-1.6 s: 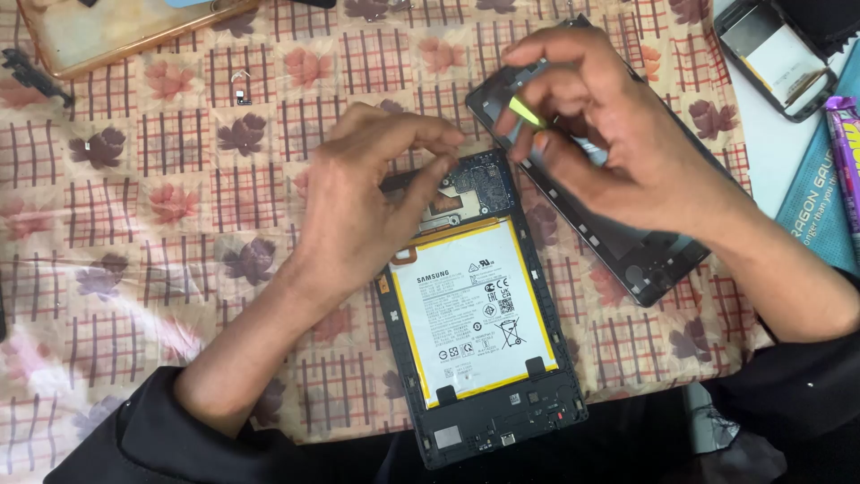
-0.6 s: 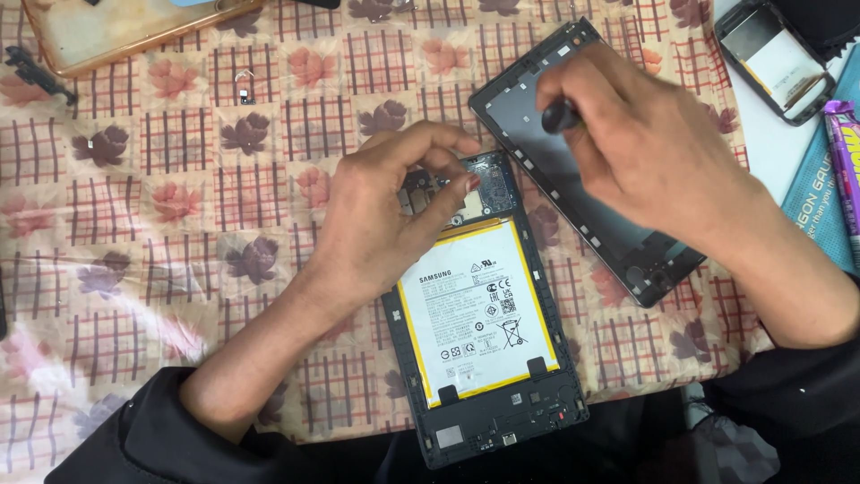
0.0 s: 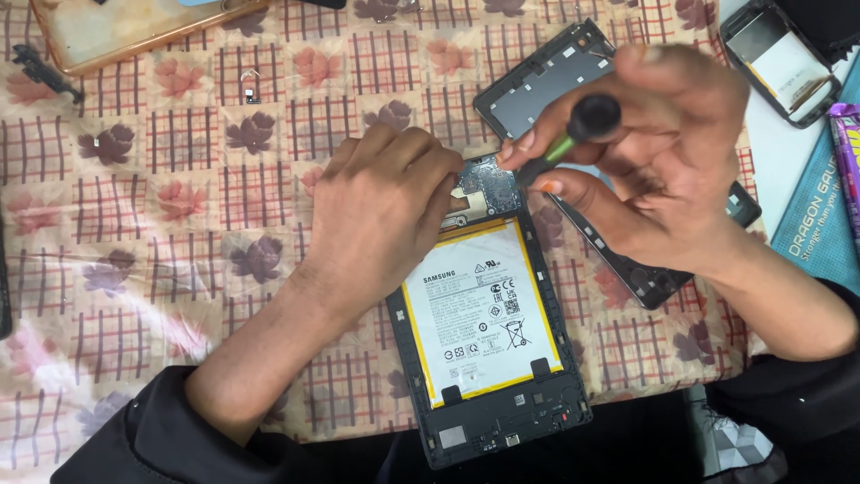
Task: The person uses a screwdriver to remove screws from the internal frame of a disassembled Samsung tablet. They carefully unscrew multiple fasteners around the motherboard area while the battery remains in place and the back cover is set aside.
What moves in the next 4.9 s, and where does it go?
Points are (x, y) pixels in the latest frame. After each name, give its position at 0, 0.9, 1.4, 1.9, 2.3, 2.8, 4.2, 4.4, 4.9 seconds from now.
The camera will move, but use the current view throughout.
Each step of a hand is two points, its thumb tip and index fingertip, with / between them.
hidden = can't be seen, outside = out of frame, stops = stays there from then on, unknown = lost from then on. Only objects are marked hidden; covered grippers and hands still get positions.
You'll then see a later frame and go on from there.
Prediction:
black and green screwdriver: (560, 148) (534, 152) (544, 158) (531, 172) (531, 176) (525, 163) (596, 105) stops
opened Samsung tablet with exposed battery: (478, 305) (475, 305) (475, 303) (472, 303) (468, 303) (460, 297) stops
left hand: (445, 181)/(446, 171) (451, 189)/(450, 182) (470, 214)/(473, 198) (476, 225)/(478, 207) (468, 224)/(477, 208) (462, 211)/(467, 188) (459, 218)/(471, 201) (463, 225)/(474, 204) (462, 218)/(479, 198)
right hand: (546, 175)/(588, 77) (520, 196)/(558, 115) (535, 180)/(597, 109) (534, 193)/(573, 135) (534, 191)/(578, 135) (530, 176)/(561, 126) (576, 118)/(665, 42) stops

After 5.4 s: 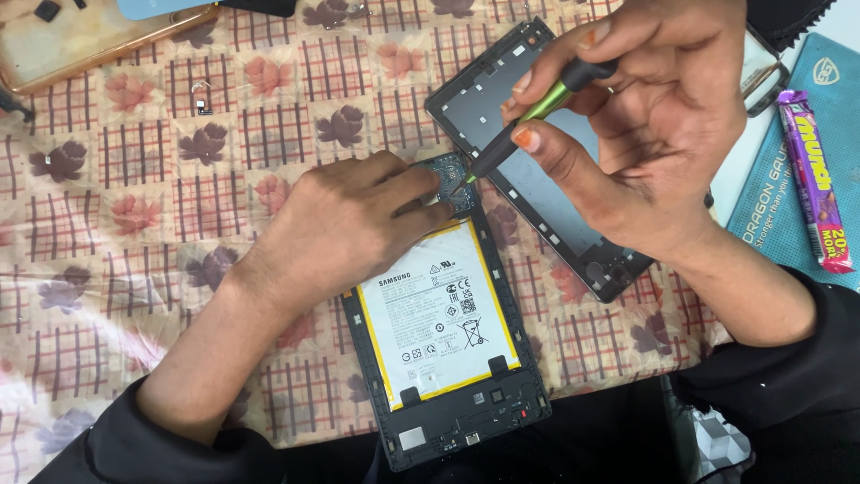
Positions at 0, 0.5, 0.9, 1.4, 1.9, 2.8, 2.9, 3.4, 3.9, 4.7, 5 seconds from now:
black and green screwdriver: (542, 108) (573, 65) (628, 36) (483, 154) (440, 123) (453, 167) (446, 173) (437, 182) (439, 185) (457, 166) (483, 145)
left hand: (424, 221)/(433, 209) (468, 198)/(464, 181) (462, 157)/(484, 128) (383, 172)/(385, 172) (386, 174)/(394, 169) (404, 193)/(399, 176) (403, 195)/(399, 176) (406, 208)/(407, 198) (411, 209)/(412, 197) (409, 226)/(411, 215) (424, 215)/(424, 189)
right hand: (526, 119)/(596, 43) (559, 75)/outside (596, 52)/outside (472, 177)/(521, 110) (433, 143)/(469, 82) (451, 191)/(485, 133) (441, 207)/(482, 134) (438, 221)/(463, 139) (452, 207)/(467, 148) (468, 180)/(495, 127) (490, 160)/(524, 92)

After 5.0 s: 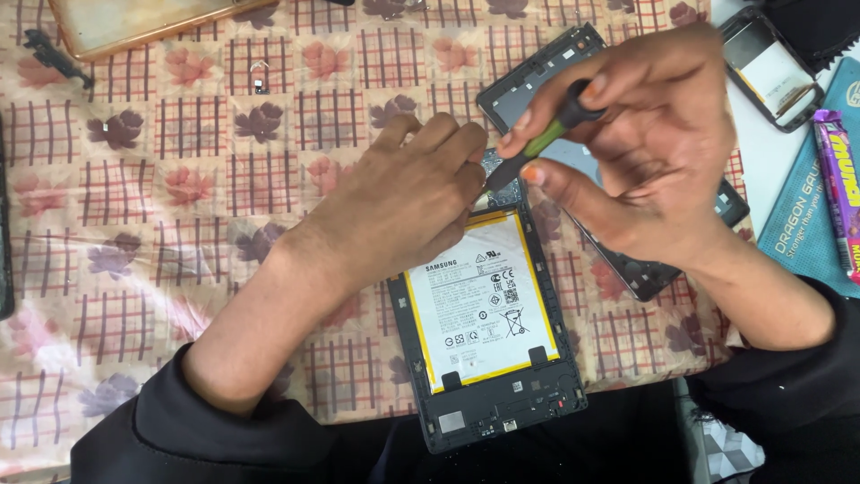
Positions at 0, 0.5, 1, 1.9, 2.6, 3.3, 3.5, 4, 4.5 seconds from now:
black and green screwdriver: (540, 141) (547, 137) (523, 152) (522, 155) (507, 161) (552, 118) (577, 106) (578, 124) (631, 83)
left hand: (460, 208)/(461, 182) (468, 203)/(461, 184) (421, 204)/(439, 195) (410, 214)/(408, 205) (453, 195)/(453, 187) (460, 206)/(452, 202) (487, 195)/(485, 177) (499, 168)/(509, 160) (444, 160)/(446, 156)
right hand: (542, 156)/(595, 90) (546, 150)/(607, 76) (521, 173)/(570, 107) (518, 180)/(569, 109) (513, 187)/(558, 115) (549, 136)/(621, 58) (558, 122)/(571, 65) (527, 163)/(541, 151) (586, 108)/(576, 94)

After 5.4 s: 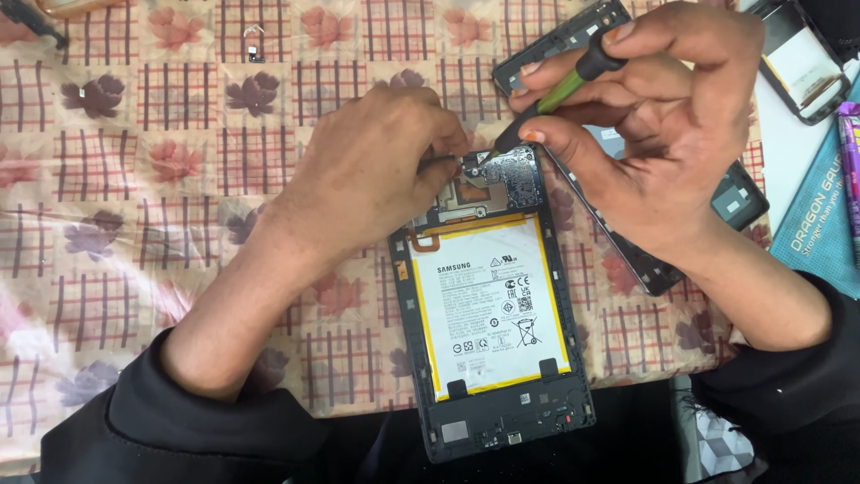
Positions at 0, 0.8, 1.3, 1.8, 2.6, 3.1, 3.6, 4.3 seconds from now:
black and green screwdriver: (555, 97) (540, 106) (528, 100) (516, 116) (524, 109) (529, 111) (518, 120) (524, 115)
left hand: (449, 165)/(453, 154) (495, 155)/(502, 137) (499, 154)/(501, 131) (512, 154)/(499, 115) (519, 141)/(524, 112) (525, 149)/(538, 116) (510, 168)/(535, 126) (499, 159)/(526, 120)
right hand: (545, 107)/(617, 41) (532, 126)/(605, 61) (518, 143)/(581, 54) (599, 186)/(556, 69) (600, 194)/(562, 62) (600, 196)/(555, 62) (588, 209)/(541, 76) (557, 203)/(551, 67)

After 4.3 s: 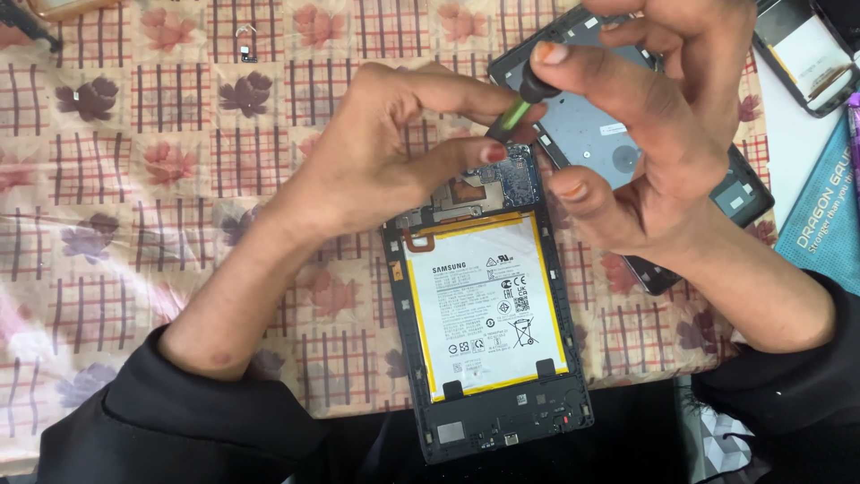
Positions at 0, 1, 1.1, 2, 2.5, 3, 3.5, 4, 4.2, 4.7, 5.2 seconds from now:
black and green screwdriver: (515, 116) (564, 90) (571, 78) (572, 106) (640, 70) (517, 106) (492, 152) (485, 162) (483, 183) (474, 162) (468, 196)
left hand: (493, 159)/(519, 120) (465, 180)/(470, 165) (471, 179)/(469, 160) (497, 133)/(475, 91) (448, 140)/(449, 133) (428, 174)/(437, 149) (418, 190)/(431, 151) (417, 200)/(416, 175) (418, 223)/(416, 192) (416, 200)/(421, 188) (416, 204)/(418, 195)
right hand: (548, 203)/(541, 67) (607, 69)/(659, 34) (619, 67)/(677, 35) (518, 137)/(523, 111) (587, 95)/(590, 74) (535, 98)/(591, 40) (508, 149)/(540, 95) (504, 177)/(538, 120) (480, 207)/(530, 143) (478, 186)/(508, 118) (475, 207)/(509, 154)

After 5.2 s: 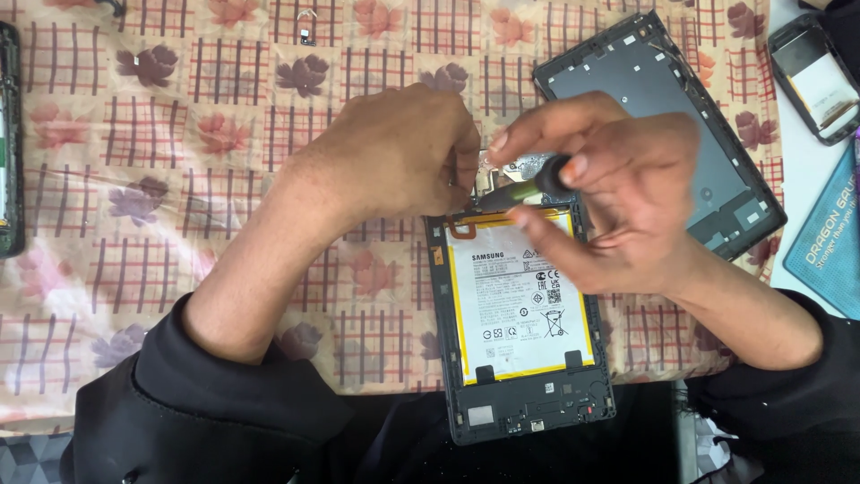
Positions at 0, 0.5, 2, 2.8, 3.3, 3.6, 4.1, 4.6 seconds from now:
black and green screwdriver: (520, 192) (522, 190) (574, 101) (697, 52) (600, 87) (561, 144) (535, 130) (527, 124)
left hand: (448, 198)/(450, 188) (443, 200)/(457, 188) (503, 145)/(503, 137) (535, 129)/(591, 77) (461, 120)/(473, 112) (449, 145)/(464, 145) (453, 158)/(467, 148) (453, 156)/(466, 149)
right hand: (519, 204)/(580, 152) (518, 206)/(582, 156) (574, 120)/(591, 41) (631, 54)/(649, 80) (581, 103)/(574, 71) (550, 161)/(552, 141) (524, 139)/(525, 126) (534, 138)/(526, 117)

